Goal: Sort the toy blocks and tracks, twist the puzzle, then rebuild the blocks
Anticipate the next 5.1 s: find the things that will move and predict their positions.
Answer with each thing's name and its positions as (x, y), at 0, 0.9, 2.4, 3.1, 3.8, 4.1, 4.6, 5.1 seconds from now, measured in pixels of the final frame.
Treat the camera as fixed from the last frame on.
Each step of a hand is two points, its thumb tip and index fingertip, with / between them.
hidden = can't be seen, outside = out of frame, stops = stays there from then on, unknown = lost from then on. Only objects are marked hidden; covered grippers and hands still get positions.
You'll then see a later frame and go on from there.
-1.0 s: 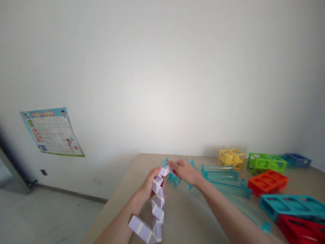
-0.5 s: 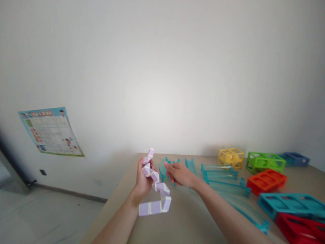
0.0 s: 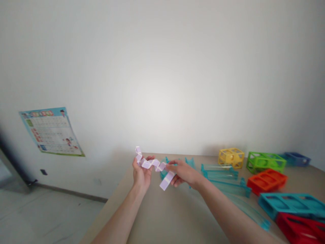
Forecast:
purple and white snake puzzle: (157, 165) (158, 172) (170, 211) stops
short curved teal track: (164, 172) (164, 172) (165, 168) (162, 170) (160, 176) (161, 178) (158, 172) (160, 169)
short curved teal track: (175, 177) (175, 177) (178, 163) (168, 162) (163, 165) (164, 164) (168, 172) (168, 173)
left hand: (137, 157)/(143, 157) (148, 158)/(149, 159) (165, 176)/(165, 168) (165, 174)/(163, 163) (163, 170)/(165, 168) (163, 172)/(164, 169) (162, 168)/(161, 169) (162, 170)/(159, 161)
right hand: (166, 165)/(166, 168) (162, 182)/(164, 178) (174, 178)/(173, 167) (171, 175)/(168, 170) (168, 173)/(165, 163) (168, 168)/(169, 160) (173, 180)/(166, 172) (174, 174)/(168, 167)

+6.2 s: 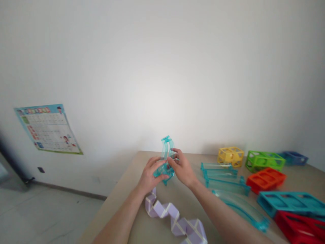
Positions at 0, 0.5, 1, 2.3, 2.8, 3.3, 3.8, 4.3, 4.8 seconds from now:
arched teal track: (165, 152) (159, 156) (150, 164) (154, 165) (154, 166) (154, 166) (154, 167) hidden hidden
arched teal track: (170, 150) (173, 153) (178, 160) (185, 175) stops
straight teal track: (218, 169) (218, 169) (218, 169) (204, 168) (184, 149) (166, 154) (185, 157) (179, 160) (179, 158)
straight teal track: (227, 184) (227, 184) (227, 184) (205, 177) (178, 156) (160, 160) (146, 153) (155, 160) (156, 160)
long curved teal track: (241, 206) (241, 206) (241, 206) (241, 206) (241, 206) (241, 206) (241, 206) (241, 206) (232, 206)
long curved teal track: (239, 211) (239, 211) (239, 211) (239, 211) (239, 211) (239, 211) (239, 211) (239, 211) (231, 212)
left hand: (166, 175)/(165, 161) (155, 167)/(160, 169) (145, 173)/(153, 165) (147, 174)/(154, 159) (159, 168)/(156, 151) (163, 168)/(164, 157) (151, 161)/(149, 155) (157, 166)/(156, 157) (158, 167)/(157, 161)
right hand: (168, 157)/(170, 151) (172, 165)/(172, 156) (180, 167)/(181, 160) (213, 180)/(203, 166) (181, 149)/(188, 134) (164, 164)/(166, 157) (182, 160)/(183, 155) (186, 169)/(186, 165) (203, 186)/(205, 184)

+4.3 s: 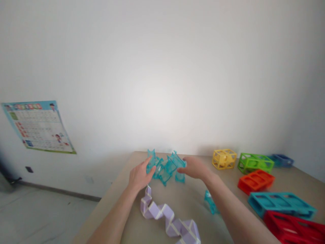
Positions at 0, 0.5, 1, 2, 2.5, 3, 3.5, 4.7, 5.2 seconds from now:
purple and white snake puzzle: (167, 211) (167, 211) (167, 211) (167, 211) (167, 211) (171, 197) (168, 210) (160, 214) (157, 215)
long curved teal track: (209, 199) (224, 207) (168, 165) (173, 164) (176, 164) stops
long curved teal track: (212, 207) (223, 212) (162, 171) (149, 171) stops
left hand: (154, 167)/(152, 158) (155, 167)/(154, 162) (159, 172)/(159, 158) (145, 162)/(144, 163) (145, 162)/(140, 160) (141, 159)/(140, 158) (173, 179)/(170, 187) (169, 175)/(172, 195) (168, 175)/(169, 193)
right hand: (182, 170)/(182, 166) (198, 187)/(200, 184) (171, 154)/(173, 157) (177, 161)/(178, 151) (163, 194)/(158, 184) (163, 187)/(162, 188) (174, 194)/(176, 203) (183, 178)/(183, 194) (180, 179)/(181, 192)

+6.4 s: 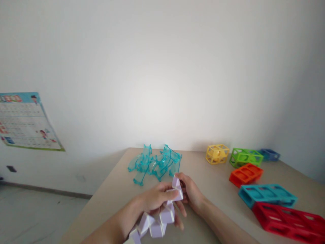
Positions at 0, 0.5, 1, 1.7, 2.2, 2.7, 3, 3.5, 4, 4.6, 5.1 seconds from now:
purple and white snake puzzle: (157, 227) (153, 227) (151, 222) (150, 225) (149, 225) (147, 227) (145, 230) (147, 233) (152, 226) (159, 220) (155, 215)
left hand: (180, 194)/(184, 196) (179, 199)/(181, 198) (176, 190)/(179, 189) (174, 181)/(175, 188) (169, 175)/(174, 189) (168, 182)/(174, 189) (169, 185)/(178, 190) (173, 191)/(176, 199) (172, 188)/(175, 189) (175, 186)/(178, 181) (171, 178)/(175, 173)
right hand: (177, 174)/(179, 186) (175, 173)/(181, 188) (180, 171)/(182, 183) (178, 173)/(175, 180) (178, 175)/(175, 173) (178, 178)/(169, 173) (179, 175)/(168, 177) (180, 173)/(171, 186) (176, 179)/(173, 185) (179, 170)/(175, 176) (176, 177)/(169, 173)

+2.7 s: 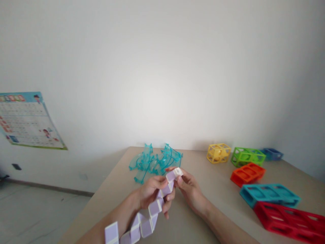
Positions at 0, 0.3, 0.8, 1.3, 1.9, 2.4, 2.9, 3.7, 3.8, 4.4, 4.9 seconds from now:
purple and white snake puzzle: (147, 225) (146, 227) (147, 230) (152, 224) (159, 218) (156, 213) (151, 211) (158, 211) (158, 208) (164, 207) (164, 202)
left hand: (169, 181)/(175, 188) (170, 183)/(179, 188) (173, 190)/(176, 198) (173, 187)/(176, 187) (176, 184)/(179, 180) (172, 177)/(176, 172) (166, 170)/(176, 178) (172, 182)/(175, 183) (172, 180)/(176, 180) (174, 189)/(182, 188) (175, 190)/(180, 182)
right hand: (178, 177)/(170, 172) (179, 174)/(169, 175) (181, 172)/(171, 185) (177, 177)/(174, 183) (179, 169)/(176, 175) (176, 176)/(170, 172) (176, 179)/(174, 170) (178, 174)/(174, 170) (177, 175)/(176, 170) (177, 175)/(176, 173) (176, 174)/(176, 177)

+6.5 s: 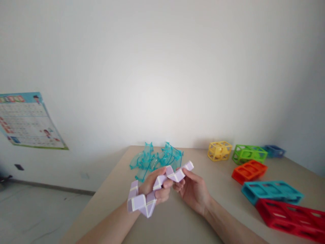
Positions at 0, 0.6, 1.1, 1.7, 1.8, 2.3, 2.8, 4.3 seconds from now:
purple and white snake puzzle: (159, 184) (161, 181) (167, 183) (167, 183) (167, 184) (167, 184) (164, 187) (175, 190)
left hand: (167, 168)/(166, 185) (163, 164)/(168, 179) (168, 167)/(170, 170) (169, 167)/(170, 174) (169, 167)/(170, 175) (166, 166)/(171, 178) (170, 175)/(177, 184) (177, 191)/(180, 195)
right hand: (183, 170)/(179, 172) (181, 168)/(182, 177) (177, 170)/(179, 183) (175, 176)/(179, 180) (174, 175)/(178, 179) (174, 174)/(172, 170) (178, 175)/(173, 178) (185, 166)/(180, 173)

